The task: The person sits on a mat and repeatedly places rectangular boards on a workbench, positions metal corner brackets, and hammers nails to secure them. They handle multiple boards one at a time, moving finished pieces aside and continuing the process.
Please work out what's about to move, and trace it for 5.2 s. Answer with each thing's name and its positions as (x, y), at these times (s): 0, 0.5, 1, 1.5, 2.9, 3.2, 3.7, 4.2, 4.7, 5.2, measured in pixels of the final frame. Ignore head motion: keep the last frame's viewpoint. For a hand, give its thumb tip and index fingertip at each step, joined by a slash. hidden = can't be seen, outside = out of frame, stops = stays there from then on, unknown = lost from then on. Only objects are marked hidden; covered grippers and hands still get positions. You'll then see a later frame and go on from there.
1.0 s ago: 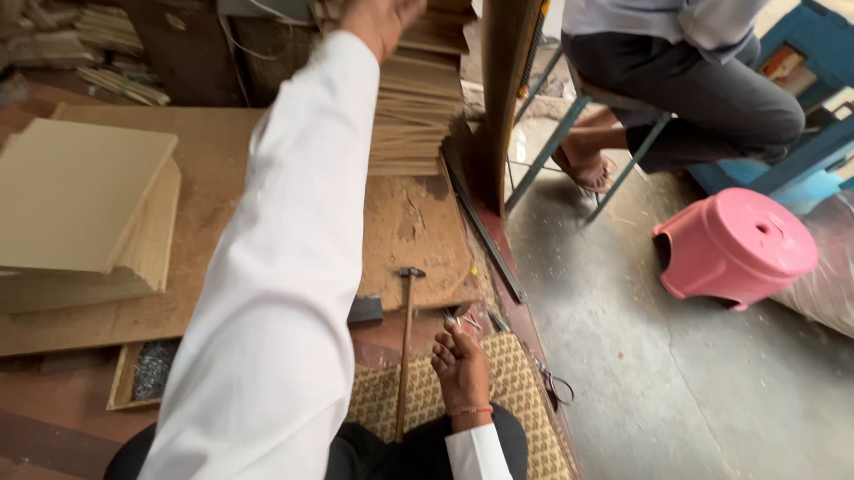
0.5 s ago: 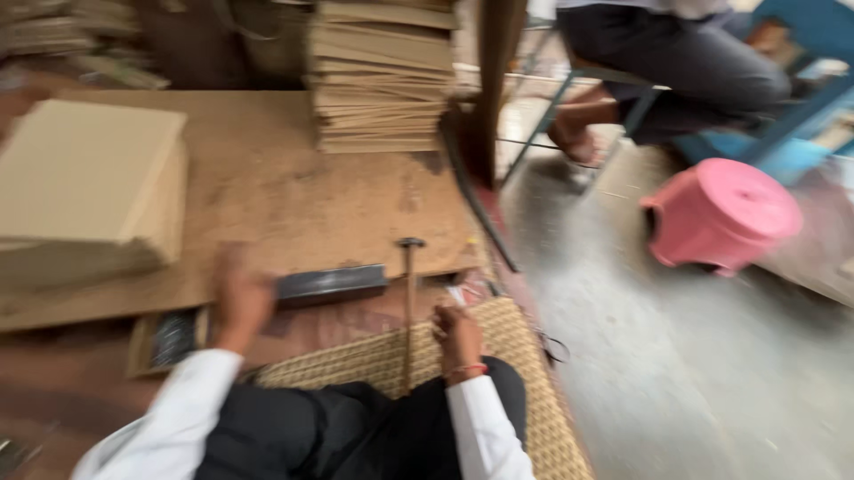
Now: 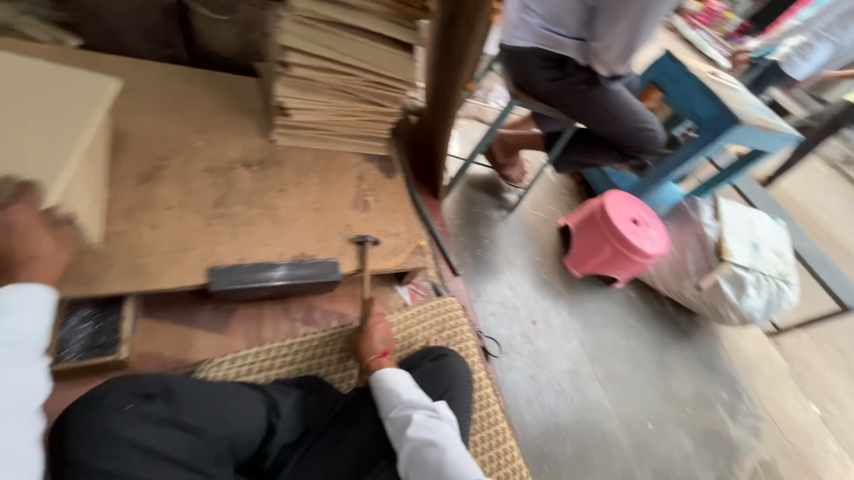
wooden-handled hammer: (366, 296) (335, 408) (322, 430) stops
tan rectangular board: (33, 123) outside outside (234, 133) (311, 250) (318, 245) (274, 215) (277, 233) (278, 228) (275, 219)
tan rectangular board: hidden hidden (28, 206) outside stops
left hand: (71, 210)/(44, 188) (18, 200)/outside outside (115, 222)/(115, 208) (251, 290)/(260, 265) (252, 285)/(257, 261) (233, 261)/(222, 244) (241, 295)/(220, 260) (229, 273)/(227, 258) (235, 287)/(207, 247)
right hand: (351, 317)/(366, 289) (348, 437)/(345, 392) (327, 445)/(327, 414) (383, 328)/(388, 305) (418, 331)/(406, 313) (398, 334)/(391, 311) (331, 256)/(336, 255) (332, 287)/(338, 261) (332, 275)/(340, 256) (329, 278)/(344, 259)

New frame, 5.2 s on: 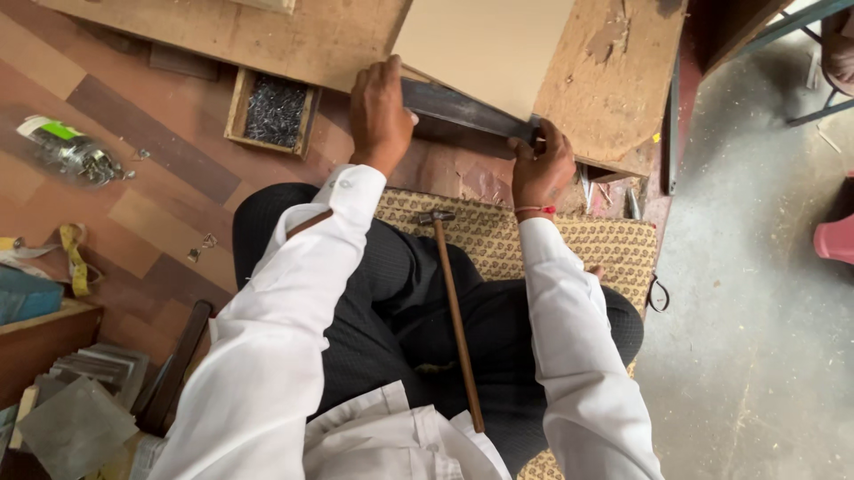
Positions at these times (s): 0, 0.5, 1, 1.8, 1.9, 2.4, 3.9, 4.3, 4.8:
small metal bracket: hidden hidden hidden hidden hidden (138, 155) (469, 202) (476, 205) (494, 200)
left hand: (412, 112)/(397, 50) (419, 90)/(401, 33) (409, 107)/(410, 84) (423, 101)/(411, 70) (421, 96)/(403, 63) (120, 143)/(114, 136) (470, 197)/(463, 196) (464, 192)/(462, 190) (280, 124)/(281, 112)
right hand: (512, 138)/(540, 121) (505, 144)/(535, 110) (512, 151)/(528, 123) (500, 148)/(532, 113) (515, 149)/(549, 123) (473, 227)/(483, 208) (474, 212)/(479, 199) (476, 213)/(479, 198) (497, 202)/(491, 205)

